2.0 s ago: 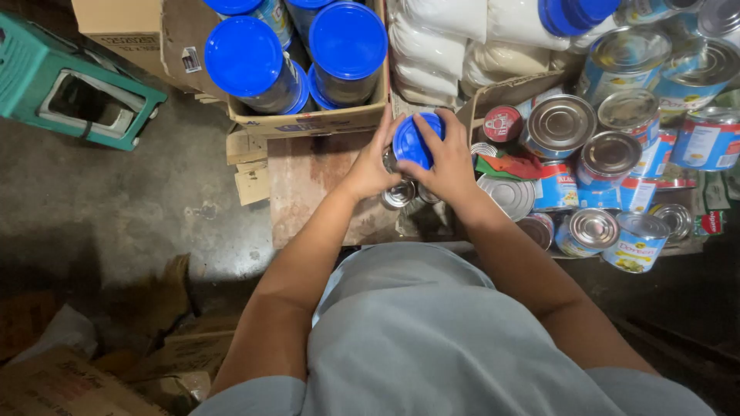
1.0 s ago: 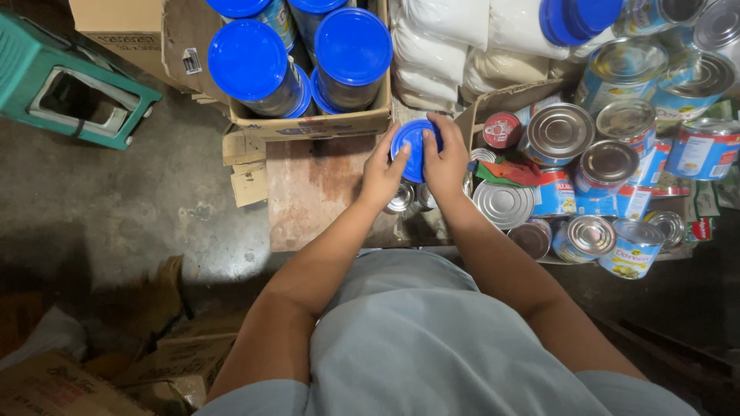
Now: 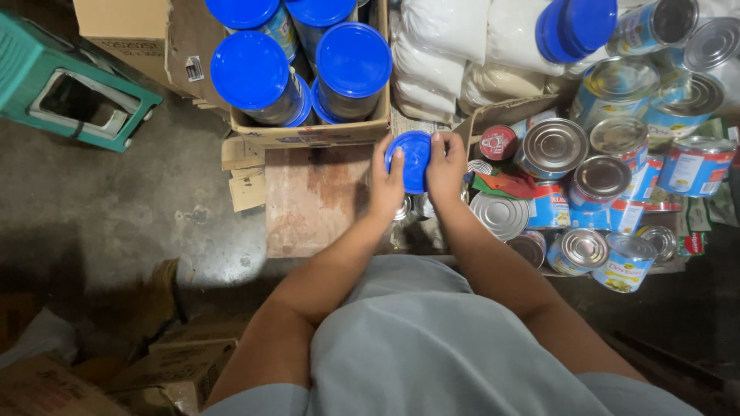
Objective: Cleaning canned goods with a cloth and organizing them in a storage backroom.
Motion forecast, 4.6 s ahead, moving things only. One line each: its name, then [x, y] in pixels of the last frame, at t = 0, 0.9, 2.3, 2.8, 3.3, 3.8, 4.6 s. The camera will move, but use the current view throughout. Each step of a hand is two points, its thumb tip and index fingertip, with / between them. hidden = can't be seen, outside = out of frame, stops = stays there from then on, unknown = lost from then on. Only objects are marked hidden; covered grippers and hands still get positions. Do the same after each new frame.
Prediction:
left hand: [398, 151]/[391, 136] [396, 140]/[393, 143] [409, 148]/[403, 141] [409, 140]/[407, 142] [401, 139]/[398, 136] [390, 140]/[381, 129] [408, 141]/[403, 131]
right hand: [437, 134]/[434, 138] [415, 133]/[415, 138] [420, 145]/[419, 136] [420, 139]/[422, 137] [413, 133]/[416, 140] [431, 135]/[428, 137] [449, 150]/[430, 148]

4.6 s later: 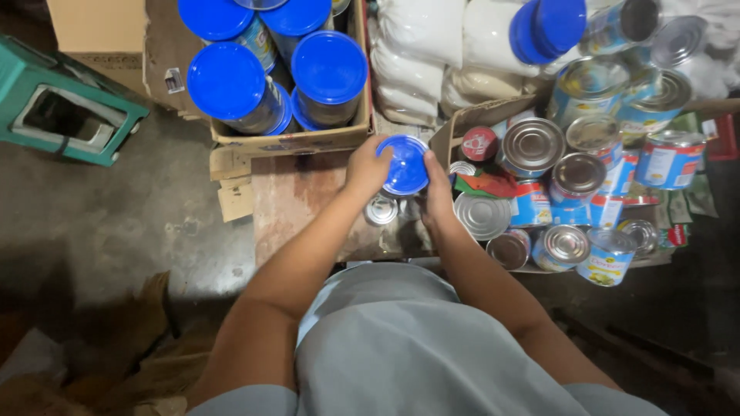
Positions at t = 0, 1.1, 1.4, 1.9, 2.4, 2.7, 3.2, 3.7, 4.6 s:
tall can with blue plastic lid: [402, 165] [404, 162] [416, 157] [408, 161] [326, 202] [273, 218] [272, 226] [279, 207] [265, 190]
green, orange and red cloth: [486, 185] [486, 185] [486, 185] [486, 185] [486, 185] [486, 185] [486, 185] [486, 185] [451, 200]
left hand: [391, 146]/[386, 137] [386, 137]/[400, 140] [392, 135]/[397, 158] [383, 140]/[381, 152] [306, 187]/[324, 176] [263, 209]/[290, 199] [269, 220]/[271, 209] [272, 201]/[280, 187] [327, 202]/[330, 204]
right hand: [431, 153]/[413, 153] [427, 153]/[421, 155] [450, 132]/[429, 142] [438, 143]/[426, 147] [349, 183]/[339, 169] [301, 261]/[281, 178] [291, 253]/[301, 195] [294, 232]/[299, 185] [425, 214]/[440, 185]

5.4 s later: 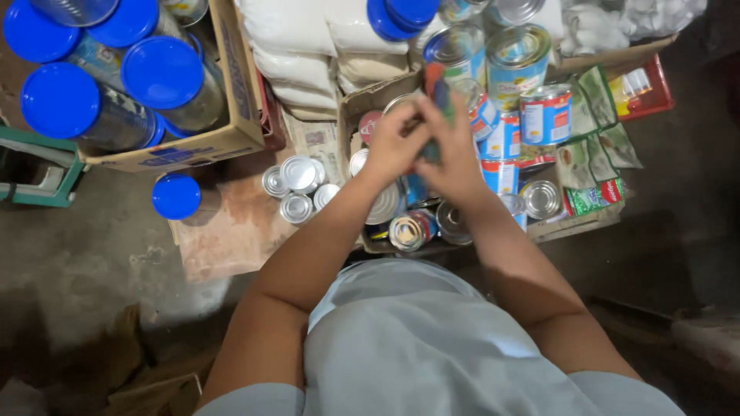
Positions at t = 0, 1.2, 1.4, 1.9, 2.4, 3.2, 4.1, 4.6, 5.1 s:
green, orange and red cloth: [435, 106] [485, 98] [516, 81] [409, 83] [345, 114] [390, 101] [339, 130] [350, 163] [341, 166]
small can with red and blue label: [474, 106] [484, 86] [486, 82] [384, 111] [323, 128] [312, 149] [301, 167] stops
left hand: [428, 125]/[420, 108] [457, 145]/[436, 99] [473, 144]/[451, 74] [411, 139]/[372, 86] [334, 151]/[303, 100] [317, 181]/[285, 130] [299, 196]/[277, 146] [306, 194]/[277, 147] [304, 195]/[286, 148]
right hand: [409, 163]/[421, 100] [490, 137]/[496, 73] [496, 129]/[530, 47] [404, 119]/[391, 79] [343, 162]/[316, 133] [391, 80]/[386, 73] [306, 136]/[304, 111] [312, 176]/[305, 125] [295, 198]/[305, 111]

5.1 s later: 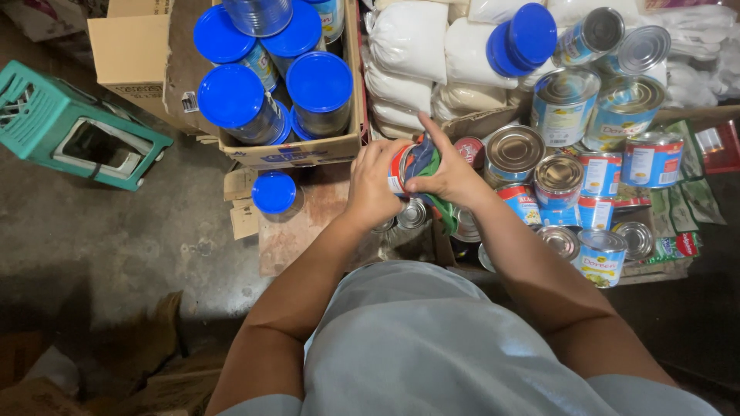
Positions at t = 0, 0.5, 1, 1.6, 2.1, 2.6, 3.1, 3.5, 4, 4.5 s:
green, orange and red cloth: [428, 173] [431, 178] [427, 179] [419, 154] [431, 178] [446, 122] [429, 133] [393, 182] [402, 217] [427, 214]
small can with red and blue label: [405, 169] [405, 171] [400, 160] [388, 152] [401, 172] [400, 164] [393, 147] [387, 156] [334, 204] [347, 208]
left hand: [407, 191]/[408, 144] [408, 191]/[411, 145] [405, 175]/[395, 136] [401, 162]/[385, 126] [404, 193]/[409, 145] [410, 194]/[409, 152] [368, 127]/[407, 142] [360, 137]/[397, 147] [353, 213]/[332, 195] [361, 222]/[338, 196]
right hand: [405, 191]/[420, 115] [410, 157]/[430, 110] [418, 139]/[438, 112] [404, 165]/[418, 132] [422, 193]/[421, 184] [459, 112]/[437, 122] [434, 140]/[432, 108] [391, 217]/[375, 184] [409, 201]/[398, 199] [445, 193]/[428, 196]

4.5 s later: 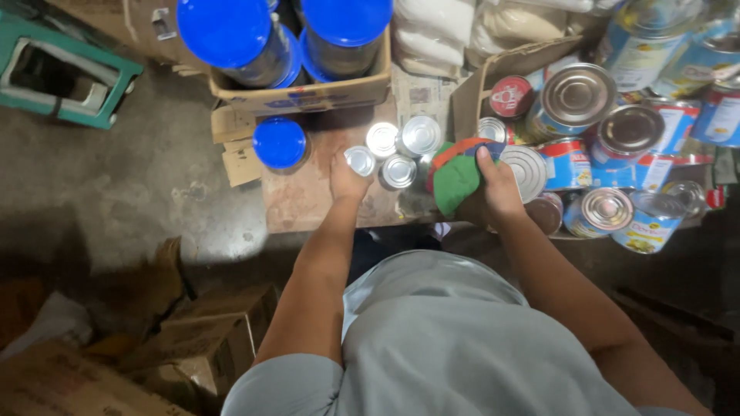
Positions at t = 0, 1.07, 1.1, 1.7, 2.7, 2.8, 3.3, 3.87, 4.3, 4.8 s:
green, orange and red cloth: [459, 171] [443, 205] [437, 203] [420, 208] [388, 214] [383, 217] [350, 224] [383, 182] [380, 182] [422, 205]
small can with red and blue label: [360, 162] [354, 165] [354, 165] [354, 165] [354, 165] [354, 165] [340, 155] [341, 152] [332, 148] [331, 151]
small silver-topped can: [421, 135] [400, 137] [388, 139] [322, 192] [321, 165] [319, 159] [334, 120] stops
small silver-topped can: [383, 140] [383, 140] [383, 140] [383, 140] [383, 140] [383, 140] [383, 140] [374, 140] [366, 142] [365, 137]
small silver-topped can: [399, 171] [399, 171] [399, 171] [399, 171] [379, 179] [369, 187] [329, 193] [333, 187] [336, 182] [340, 176]
left hand: [373, 176]/[347, 147] [401, 149]/[381, 118] [397, 152]/[370, 119] [337, 202]/[305, 180] [333, 181]/[305, 148] [332, 175]/[305, 142] [336, 167]/[331, 142] [353, 173]/[336, 137] [351, 175]/[335, 136] [347, 190]/[354, 179]
right hand: [484, 148]/[459, 149] [448, 194]/[442, 183] [451, 197]/[446, 187] [423, 195]/[427, 192] [382, 202]/[391, 163] [377, 209]/[382, 171] [335, 212]/[331, 180] [382, 163]/[381, 121] [372, 159]/[389, 113] [421, 185]/[447, 150]

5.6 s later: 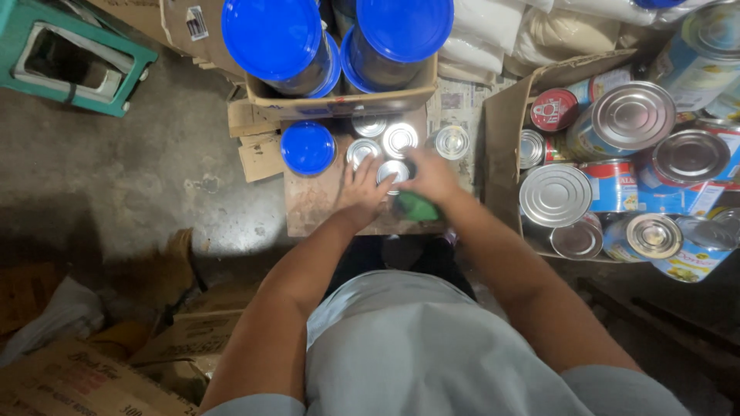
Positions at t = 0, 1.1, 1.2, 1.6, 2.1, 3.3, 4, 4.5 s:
green, orange and red cloth: [415, 205] [571, 136] [660, 126] outside outside [545, 132] [618, 95] [562, 108]
large can with ridged metal top: [629, 119] [629, 119] [629, 119] [650, 108] [666, 68] [563, 105] [573, 116] [555, 125]
left hand: [387, 206]/[393, 171] [504, 158]/[532, 112] [552, 152]/[571, 94] [604, 152]/[607, 55] [613, 118]/[594, 11] [532, 129]/[517, 74] [548, 154]/[531, 77] [543, 152]/[522, 80]
right hand: [398, 188]/[405, 146] [617, 101]/[599, 96] [721, 105]/[696, 80] outside outside [537, 164]/[518, 129] [598, 133]/[582, 101] [567, 101]/[576, 78]

